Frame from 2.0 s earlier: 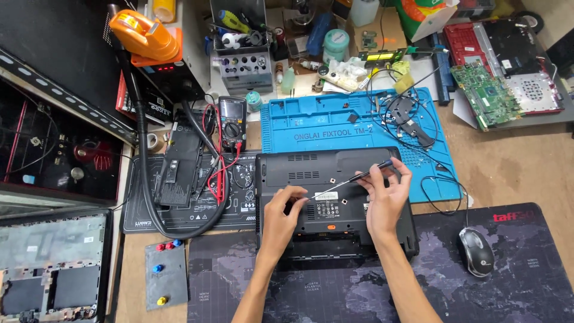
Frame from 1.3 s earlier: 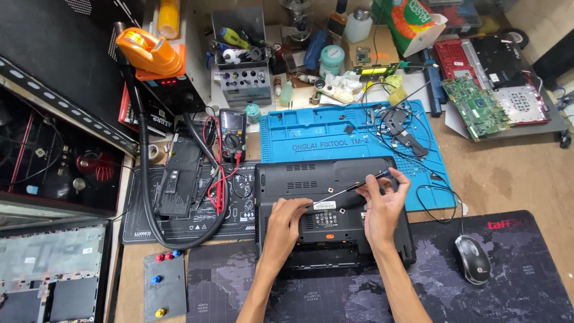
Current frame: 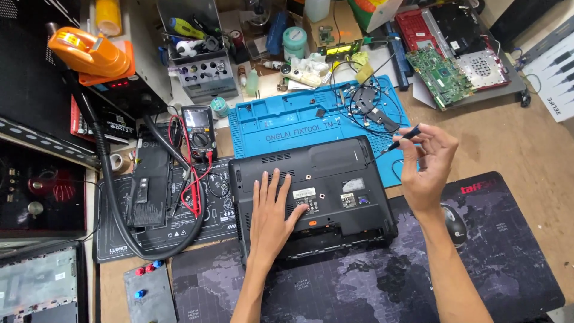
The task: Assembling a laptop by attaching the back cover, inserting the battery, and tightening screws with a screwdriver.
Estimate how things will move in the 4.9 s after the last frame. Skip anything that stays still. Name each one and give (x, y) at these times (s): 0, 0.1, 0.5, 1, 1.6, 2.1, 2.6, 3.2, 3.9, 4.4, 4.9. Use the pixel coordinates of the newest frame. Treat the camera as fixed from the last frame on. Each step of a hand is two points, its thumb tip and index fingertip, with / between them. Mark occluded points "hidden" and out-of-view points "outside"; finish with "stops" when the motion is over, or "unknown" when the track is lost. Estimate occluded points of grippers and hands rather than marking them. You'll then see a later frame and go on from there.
black precision screwdriver with blue cap: (395, 145) (395, 149) (393, 141) (385, 139) (388, 139) (383, 142) (392, 142) (385, 139) (331, 170) (333, 171) (332, 161)
left hand: (308, 206)/(290, 177) (308, 206)/(290, 177) (307, 204)/(289, 173) (286, 170)/(282, 166) (273, 102)/(279, 106) (279, 153)/(281, 164) (278, 187)/(280, 190) (282, 187)/(282, 191) (284, 188)/(283, 192) (281, 186)/(281, 191) (250, 180)/(252, 174)
right hand: (404, 138)/(422, 126) (395, 141)/(423, 130) (407, 133)/(416, 125) (390, 136)/(405, 121) (398, 134)/(414, 124) (391, 138)/(410, 123) (395, 139)/(421, 127) (381, 141)/(400, 119) (343, 165)/(371, 153) (346, 165)/(373, 158) (347, 152)/(380, 141)

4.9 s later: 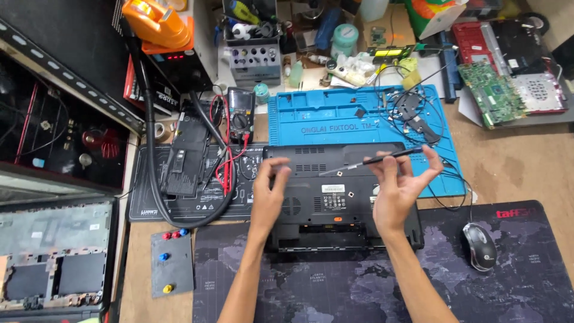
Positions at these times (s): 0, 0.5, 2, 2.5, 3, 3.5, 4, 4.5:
black precision screwdriver with blue cap: (372, 161) (298, 160) (290, 161) (293, 160) (285, 151) (353, 151) (381, 170) (383, 169)
left hand: (287, 167)/(289, 161) (268, 172)/(270, 155) (257, 170)/(269, 153) (259, 171)/(270, 154) (258, 171)/(269, 154) (263, 169)/(271, 154) (318, 110)/(321, 107) (324, 95)/(324, 99)
right hand: (390, 154)/(427, 147) (305, 156)/(308, 141) (287, 165)/(298, 156) (291, 161)/(299, 155) (294, 156)/(292, 148) (354, 149)/(383, 131) (396, 166)/(424, 154) (398, 164)/(420, 155)

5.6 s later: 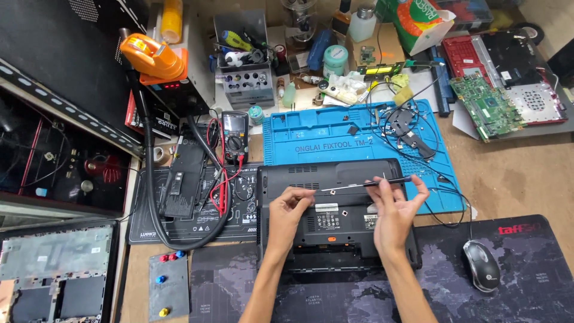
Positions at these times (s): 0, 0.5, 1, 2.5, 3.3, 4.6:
black precision screwdriver with blue cap: (366, 185) (361, 188) (361, 189) (246, 182) (249, 182) (246, 175)
left hand: (312, 198)/(315, 191) (306, 195)/(308, 186) (309, 202)/(312, 186) (272, 204)/(255, 179) (273, 205)/(260, 184) (273, 205)/(261, 184)
right hand: (385, 182)/(414, 176) (377, 187)/(404, 182) (378, 184)/(408, 177) (245, 179)/(246, 169) (248, 180)/(251, 173) (245, 175)/(243, 169)

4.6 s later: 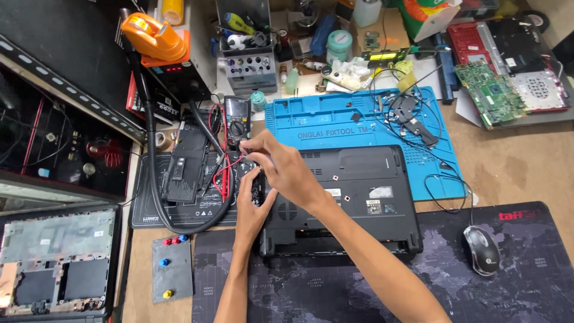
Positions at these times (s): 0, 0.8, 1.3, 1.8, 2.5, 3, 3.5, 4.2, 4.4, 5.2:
black precision screwdriver with blue cap: (249, 156) (338, 145) (371, 172) (431, 169) (469, 165) (461, 165) (416, 173) (393, 181) (395, 180) (449, 152)
left hand: (275, 190)/(263, 169) (275, 187)/(261, 165) (312, 133)/(313, 128) (317, 98)/(323, 98) (315, 103)/(323, 105) (320, 101)/(323, 90) (332, 173)/(329, 170) (329, 185)/(326, 182) (333, 188)/(330, 183) (359, 214)/(352, 185)
right hand: (249, 156)/(246, 150) (349, 139)/(377, 118) (383, 165)/(405, 146) (455, 169)/(482, 166) (491, 167)/(532, 171) (483, 165)/(526, 167) (436, 175)/(481, 173) (414, 180)/(455, 174) (416, 178)/(456, 172) (460, 148)/(485, 133)

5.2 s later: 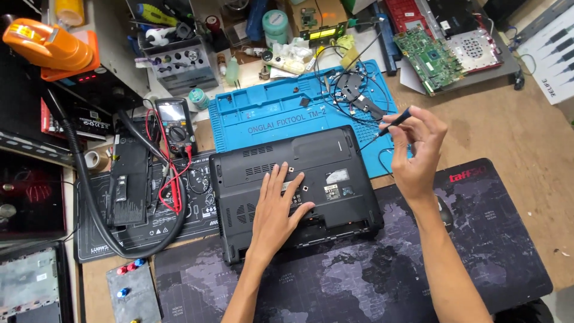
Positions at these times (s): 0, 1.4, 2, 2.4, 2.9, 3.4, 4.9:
black precision screwdriver with blue cap: (385, 131) (375, 126) (376, 132) (373, 131) (374, 138) (373, 136) (357, 132)
left hand: (314, 204)/(303, 176) (255, 100)/(262, 87) (263, 92)/(261, 86) (267, 166)/(269, 167) (265, 186)/(273, 185) (266, 185)/(275, 185) (266, 179)/(272, 179)
right hand: (394, 125)/(414, 107) (387, 117)/(398, 108) (379, 122)/(407, 115) (384, 122)/(396, 113) (376, 124)/(402, 121) (377, 123)/(400, 113) (375, 122)/(406, 115)

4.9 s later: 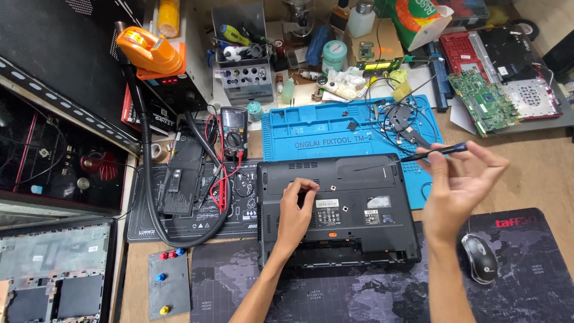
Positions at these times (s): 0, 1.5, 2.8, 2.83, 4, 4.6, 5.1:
black precision screwdriver with blue cap: (417, 157) (359, 172) (345, 170) (345, 172) (347, 174) (344, 176) (342, 175)
left hand: (314, 190)/(319, 190) (306, 182)/(302, 167) (308, 184)/(308, 170) (307, 184)/(308, 170) (264, 177)/(270, 164) stops
right hand: (436, 150)/(471, 147) (369, 170)/(382, 159) (351, 165)/(355, 156) (350, 167)/(359, 158) (355, 167)/(370, 159) (349, 170)/(365, 167) (353, 166)/(360, 163)

